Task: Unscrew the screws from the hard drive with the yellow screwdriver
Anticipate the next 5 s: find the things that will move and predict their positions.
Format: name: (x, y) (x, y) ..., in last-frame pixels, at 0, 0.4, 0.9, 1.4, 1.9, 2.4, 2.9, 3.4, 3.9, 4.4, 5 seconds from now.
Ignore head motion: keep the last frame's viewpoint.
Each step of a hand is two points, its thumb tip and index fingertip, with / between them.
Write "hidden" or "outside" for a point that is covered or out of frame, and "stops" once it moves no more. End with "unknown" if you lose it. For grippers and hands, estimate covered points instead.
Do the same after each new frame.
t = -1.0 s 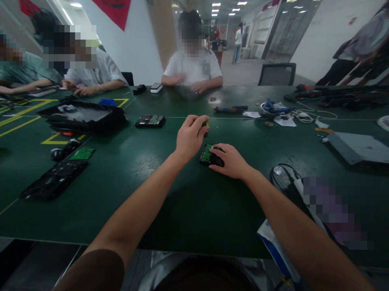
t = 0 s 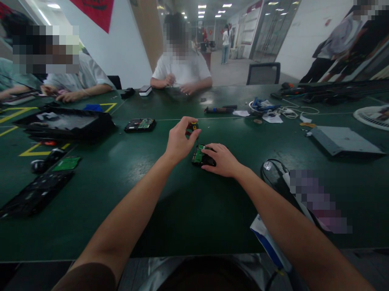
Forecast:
yellow and black screwdriver: (193, 128) (195, 129) (197, 134) (193, 133) (188, 134) (189, 133) (194, 135) (194, 135) (193, 134) (192, 134) (187, 132)
left hand: (198, 130)/(197, 122) (202, 131)/(200, 121) (199, 125)/(200, 124) (191, 123)/(196, 125) (191, 123)/(195, 128) (191, 123)/(193, 127) (197, 122)/(198, 128) (196, 125)/(199, 131) (195, 123)/(196, 128) (195, 122)/(196, 129) (189, 120)/(193, 127)

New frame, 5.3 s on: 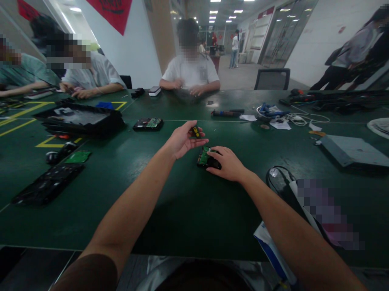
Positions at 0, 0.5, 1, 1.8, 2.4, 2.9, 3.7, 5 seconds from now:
yellow and black screwdriver: (195, 132) (190, 128) (190, 122) (196, 156) (198, 156) (205, 154) (202, 148) (197, 134)
black hard drive with green circuit board: (210, 160) (212, 159) (218, 160) (218, 160) (220, 165) (226, 169) stops
left hand: (196, 120)/(201, 129) (189, 114)/(195, 124) (199, 121)/(195, 128) (197, 163)/(195, 156) (200, 160)/(201, 156) (208, 156)/(210, 153) (205, 149)/(206, 143) (207, 135)/(202, 124)
right hand: (208, 169)/(206, 153) (205, 166)/(209, 152) (241, 151)/(237, 149) (236, 152)/(236, 153) (231, 152)/(231, 154) (214, 155)/(213, 156) (230, 147)/(229, 147) (223, 154)/(223, 151)

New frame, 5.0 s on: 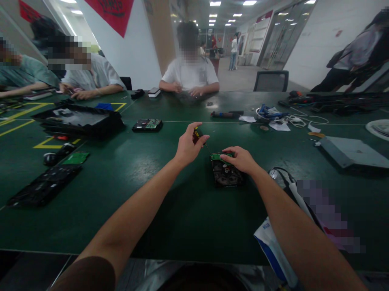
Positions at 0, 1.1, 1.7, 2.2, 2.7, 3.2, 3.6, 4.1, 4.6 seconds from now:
yellow and black screwdriver: (197, 135) (211, 130) (214, 137) stops
left hand: (207, 136)/(202, 125) (219, 135)/(220, 127) (222, 125)/(222, 128) (218, 126)/(220, 130) (219, 127)/(223, 131) (216, 127)/(220, 132) (215, 125)/(216, 131) (213, 125)/(214, 131) (218, 127)/(218, 132)

